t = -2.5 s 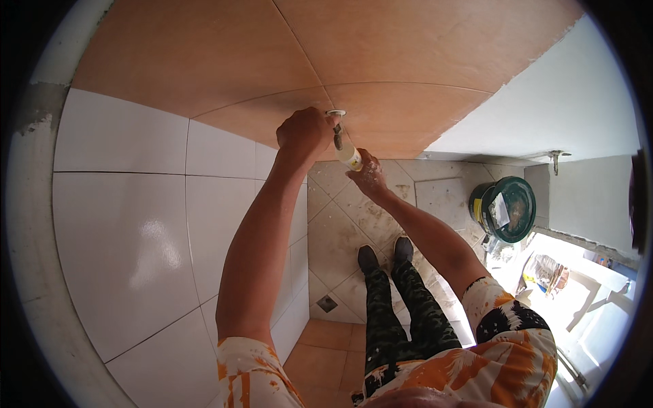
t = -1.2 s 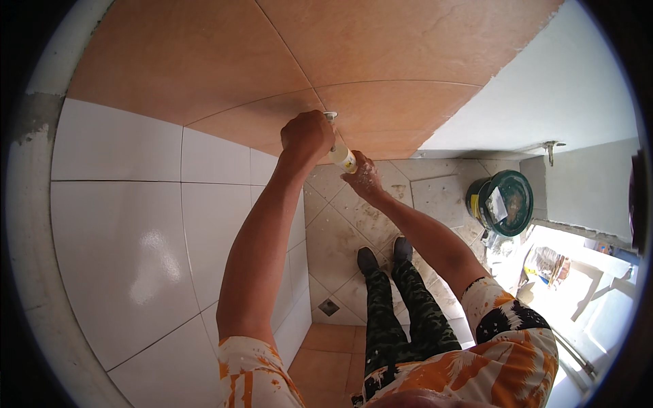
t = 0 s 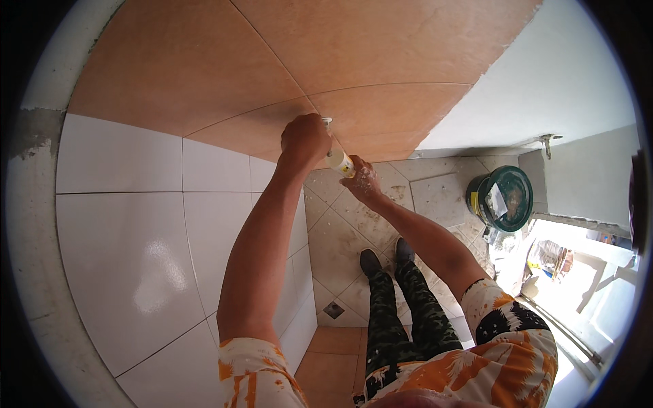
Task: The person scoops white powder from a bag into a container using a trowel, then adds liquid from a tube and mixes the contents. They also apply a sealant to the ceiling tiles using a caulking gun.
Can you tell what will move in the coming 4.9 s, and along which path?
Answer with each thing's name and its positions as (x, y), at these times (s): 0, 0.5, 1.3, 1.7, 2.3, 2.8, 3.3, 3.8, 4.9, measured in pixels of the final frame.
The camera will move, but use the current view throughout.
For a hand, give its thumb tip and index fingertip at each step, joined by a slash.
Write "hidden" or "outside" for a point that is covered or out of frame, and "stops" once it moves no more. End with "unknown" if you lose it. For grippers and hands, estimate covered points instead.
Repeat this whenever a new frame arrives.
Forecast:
white plastic tube with yellow label: (343, 163) (343, 163) (341, 164) (341, 164) (337, 165) (336, 166) (333, 164) (332, 163) (477, 277)
left hand: (326, 134)/(317, 132) (318, 136)/(312, 136) (316, 136)/(314, 136) (322, 136)/(316, 133) (323, 138)/(310, 135) (317, 139)/(310, 135) (320, 132)/(311, 145) (320, 133)/(310, 145) (477, 288)/(489, 266)
right hand: (343, 181)/(349, 160) (343, 180)/(349, 159) (342, 181)/(348, 160) (343, 181)/(349, 160) (344, 181)/(347, 163) (346, 179)/(347, 162) (343, 179)/(346, 160) (342, 177)/(344, 160) (464, 276)/(483, 267)

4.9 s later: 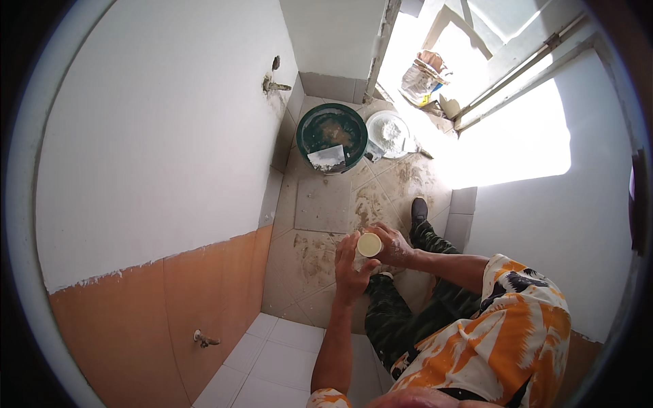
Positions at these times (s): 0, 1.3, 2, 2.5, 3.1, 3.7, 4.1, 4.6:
white plastic tube with yellow label: (369, 247) (385, 142) (383, 140) (382, 144) stops
putty knife with handle: (417, 149) (417, 145) (416, 147) (418, 140) (419, 135) stops
left hand: (376, 257)/(359, 237) (391, 144)/(384, 139) (388, 144)/(382, 137) (386, 146)/(381, 140) stops
right hand: (367, 254)/(366, 231) (430, 156)/(428, 150) (426, 160)/(423, 155) (426, 155)/(423, 149) (426, 149)/(423, 149) stops

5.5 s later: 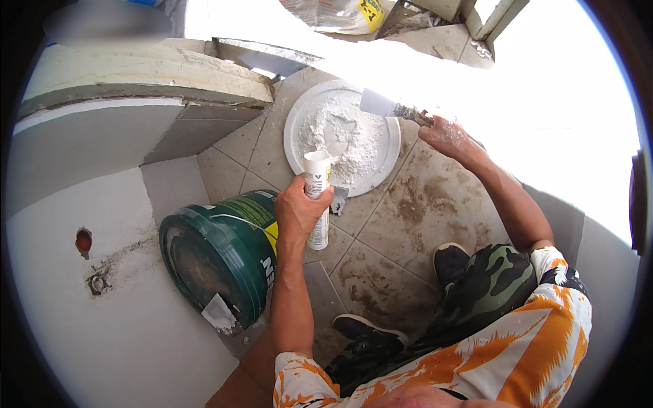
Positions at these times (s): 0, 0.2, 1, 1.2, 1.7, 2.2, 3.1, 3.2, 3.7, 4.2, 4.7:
white plastic tube with yellow label: (317, 197) (318, 197) (293, 188) (288, 214) (309, 249) (311, 256) (316, 259) (317, 258) (317, 259) (313, 257) (316, 253)
putty knife with handle: (392, 108) (392, 108) (352, 118) (331, 119) (325, 149) (333, 149) (332, 116) (337, 120) (344, 138) (329, 140) (334, 134)
left hand: (332, 191)/(314, 183) (332, 191)/(315, 184) (308, 192)/(289, 185) (305, 216)/(285, 210) (326, 248)/(299, 240) (328, 253)/(300, 245) (335, 256)/(304, 249) stops
right hand: (426, 131)/(428, 132) (425, 131)/(427, 130) (384, 119)/(374, 114) (358, 110)/(343, 112) (357, 143)/(347, 139) (366, 141)/(354, 143) (367, 113)/(355, 113) (369, 118)/(359, 117) (380, 136)/(368, 135) (368, 137)/(353, 135) (371, 131)/(356, 130)

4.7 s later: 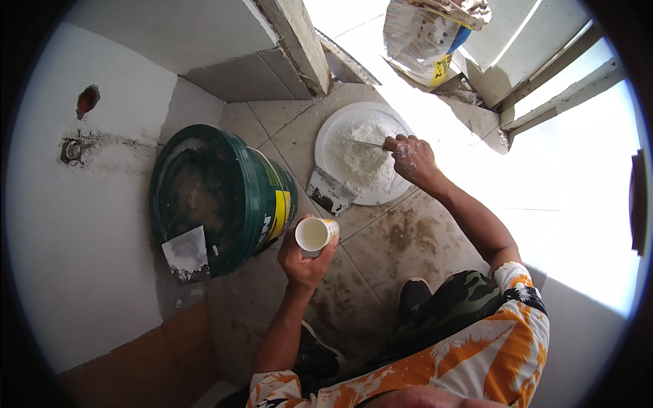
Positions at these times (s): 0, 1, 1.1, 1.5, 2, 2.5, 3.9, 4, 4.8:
white plastic tube with yellow label: (317, 233) (340, 204) (340, 204) (347, 201) (346, 201) (337, 190) (346, 259) stops
putty knife with handle: (369, 145) (377, 153) (377, 152) (386, 142) (393, 140) (375, 149) (381, 148) (386, 143) (365, 154)
left hand: (333, 241)/(311, 222) (353, 209)/(337, 197) (353, 209)/(337, 197) (358, 198)/(342, 190) (360, 193)/(343, 187) (350, 190)/(334, 182) (358, 264)/(344, 250) (359, 263)/(344, 250) (361, 261)/(348, 253)
right hand: (399, 157)/(388, 151) (405, 169)/(395, 161) (403, 171)/(393, 163) (410, 161)/(403, 152) (414, 161)/(408, 153) (399, 170)/(393, 160) (406, 165)/(402, 158) (408, 162)/(405, 154) (391, 174)/(383, 165)

